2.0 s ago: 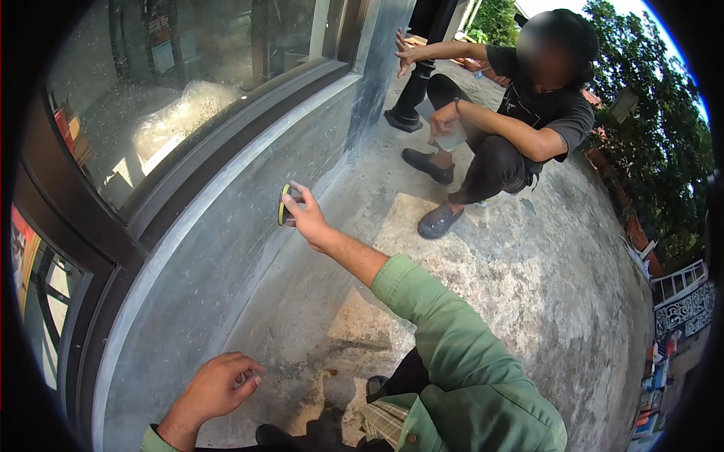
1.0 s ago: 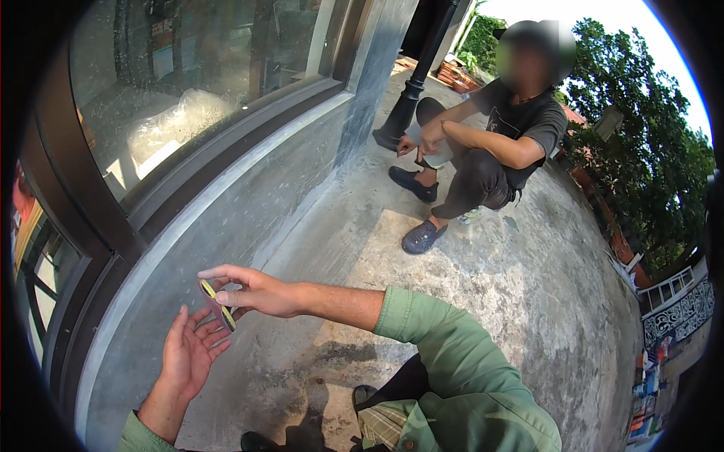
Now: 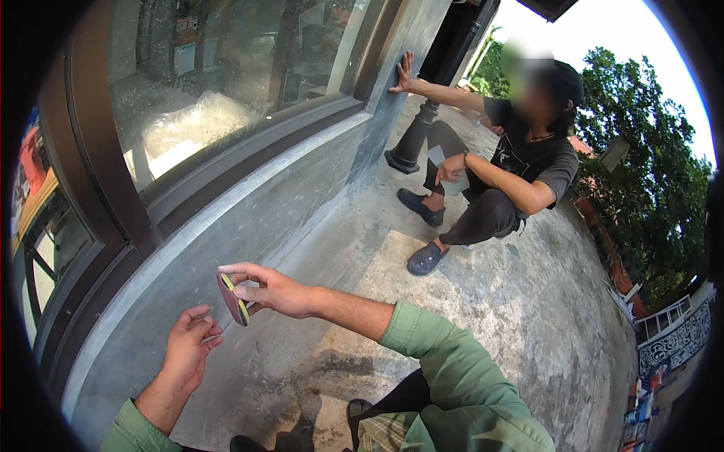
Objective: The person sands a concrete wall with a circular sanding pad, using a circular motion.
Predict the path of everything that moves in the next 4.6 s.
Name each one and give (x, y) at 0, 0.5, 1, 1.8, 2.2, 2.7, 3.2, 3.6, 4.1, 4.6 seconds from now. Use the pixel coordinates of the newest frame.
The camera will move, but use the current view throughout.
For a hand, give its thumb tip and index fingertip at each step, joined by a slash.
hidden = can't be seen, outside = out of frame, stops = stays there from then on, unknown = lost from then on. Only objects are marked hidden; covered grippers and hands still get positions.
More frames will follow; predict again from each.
round black and yellow sanding pad: (234, 298) (232, 305) (233, 307) (289, 163) (271, 218) (261, 217) (272, 212) (256, 213) (261, 219) (252, 258)
left hand: (202, 313)/(211, 310) (199, 307)/(214, 308) (215, 313)/(223, 302) (231, 323)/(232, 304) (299, 411)/(293, 389) (260, 406)/(254, 395) (265, 404)/(262, 395) (265, 400)/(261, 391) (266, 402)/(262, 393) (280, 403)/(271, 392)
right hand: (237, 291)/(220, 270) (235, 296)/(215, 278) (233, 296)/(217, 281) (275, 174)/(282, 145) (260, 221)/(280, 201) (244, 226)/(263, 203) (247, 223)/(270, 201) (232, 228)/(249, 202) (241, 230)/(262, 205) (239, 262)/(260, 243)

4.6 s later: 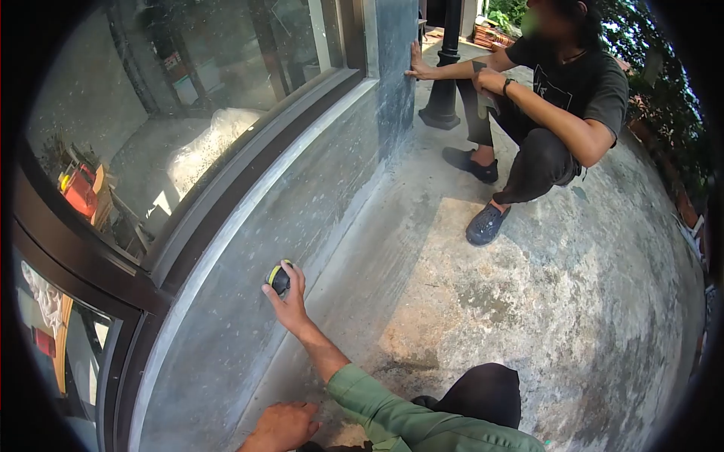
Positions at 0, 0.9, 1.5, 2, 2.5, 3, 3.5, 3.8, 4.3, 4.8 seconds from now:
round black and yellow sanding pad: (279, 278) (221, 337) (215, 349) (213, 353) (216, 356) (210, 355) (212, 356) (210, 355) (198, 354) (199, 351)
left hand: (320, 425)/(313, 414) (197, 348)/(219, 334) (186, 347)/(213, 332) (188, 346)/(213, 334) (199, 349)/(204, 330) (189, 345)/(200, 327) (198, 349)/(189, 327) (193, 349)/(192, 328) (180, 347)/(180, 326) (196, 354)/(182, 320)
right hand: (267, 286)/(284, 261) (234, 370)/(203, 326) (232, 384)/(199, 319) (230, 387)/(195, 330) (232, 384)/(194, 332) (223, 381)/(191, 336) (227, 385)/(194, 337) (224, 384)/(192, 331) (209, 386)/(186, 334) (212, 380)/(187, 322)

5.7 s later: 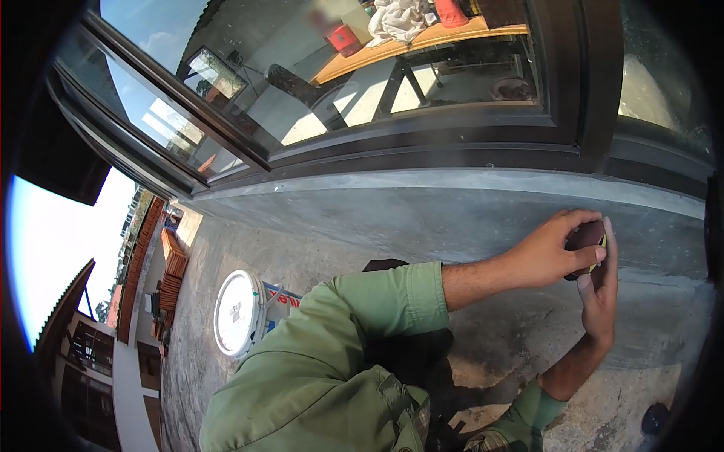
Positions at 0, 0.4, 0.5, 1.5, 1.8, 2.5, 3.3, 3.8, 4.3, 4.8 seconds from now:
round black and yellow sanding pad: (587, 247) (549, 249) (541, 249) (467, 287) (450, 288) (403, 268) hidden hidden hidden hidden
left hand: (600, 256)/(595, 213) (315, 232)/(310, 222) (269, 257)/(260, 250) (240, 299)/(235, 296) (246, 304)/(236, 296) (246, 303)/(237, 298) unknown
right hand: (583, 273)/(605, 220) (556, 274)/(569, 216) (546, 272)/(555, 217) (471, 308)/(454, 277) (461, 301)/(439, 292) (411, 273)/(404, 277) unknown

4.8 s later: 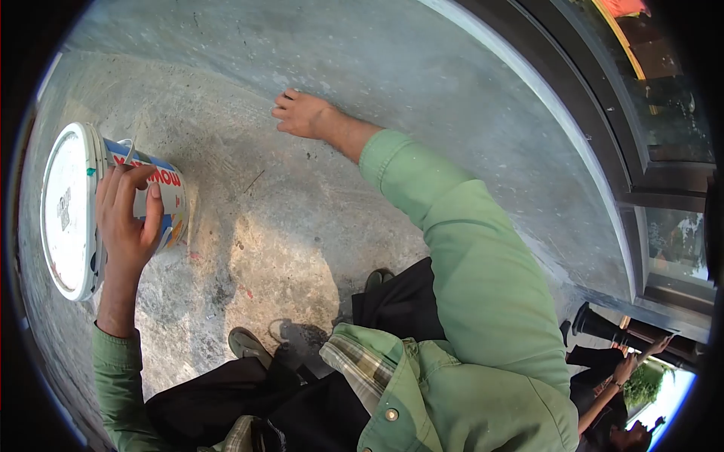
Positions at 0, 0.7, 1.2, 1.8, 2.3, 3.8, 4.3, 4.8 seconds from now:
round black and yellow sanding pad: hidden hidden (324, 96) (341, 101) (344, 99) (304, 99) stops
left hand: (146, 178)/(147, 165) (285, 140)/(298, 130) (327, 107)/(319, 94) (344, 94)/(322, 88) (354, 90)/(329, 84) (311, 83)/(296, 89) (315, 81)/(295, 88) (317, 80)/(288, 85)
right hand: (298, 125)/(292, 126) (310, 150)/(293, 144) (337, 120)/(306, 114) (356, 203)/(352, 169) (359, 206)/(362, 156) (347, 203)/(351, 183) (339, 205)/(345, 182) (336, 206)/(342, 183)

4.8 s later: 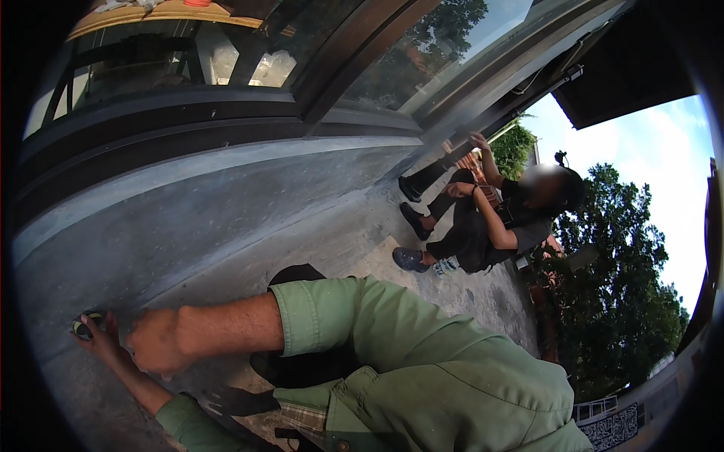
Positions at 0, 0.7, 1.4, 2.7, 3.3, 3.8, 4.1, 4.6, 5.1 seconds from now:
round black and yellow sanding pad: (89, 325) (89, 335) (92, 333) (85, 334) (82, 337) (94, 330) (92, 334) (111, 321) (84, 338)
left hand: (82, 309)/(76, 328) (83, 321)/(77, 337) (83, 321)/(80, 329) (83, 322)/(73, 330) (79, 333)/(71, 343) (89, 330)/(83, 338) (90, 327)/(82, 338) (109, 316)/(99, 327) (81, 336)/(79, 344)
right hand: (170, 379)/(157, 363) (172, 376)/(155, 366) (170, 369)/(159, 357) (170, 371)/(156, 359) (171, 370)/(142, 363) stops

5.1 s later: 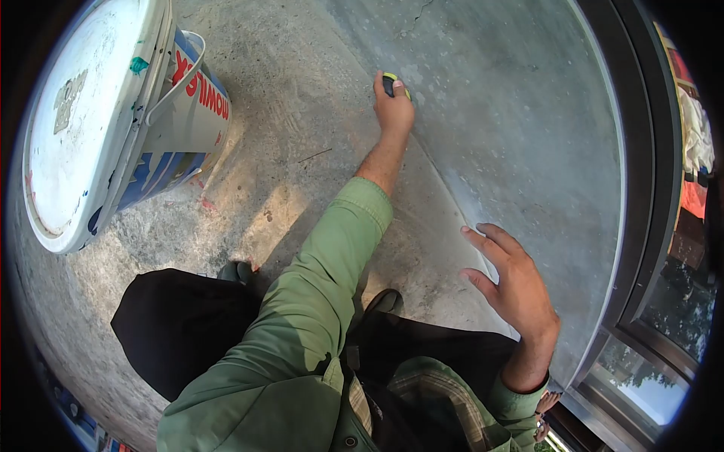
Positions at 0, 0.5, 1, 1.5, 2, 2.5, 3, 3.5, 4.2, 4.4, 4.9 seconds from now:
round black and yellow sanding pad: (394, 88) (431, 134) (448, 170) (420, 122) (397, 85) (416, 111) (412, 103) (405, 57) (453, 59) (398, 59) (404, 72)
left hand: (400, 86)/(380, 76) (440, 134)/(417, 116) (454, 168)/(434, 147) (434, 127)/(411, 104) (410, 88)/(389, 72) (427, 116)/(406, 95) (424, 107)/(403, 83) (422, 63)/(398, 38) (469, 68)/(439, 32) (417, 53)/(387, 39) (427, 74)/(398, 53)
right hand: (464, 276)/(468, 231) (462, 266)/(464, 224) (456, 267)/(458, 223) (470, 273)/(474, 230) (471, 274)/(477, 231) (459, 265)/(463, 219) (457, 263)/(460, 217) (459, 266)/(462, 221) (451, 258)/(449, 213) (453, 257)/(450, 212) (455, 258)/(454, 213)

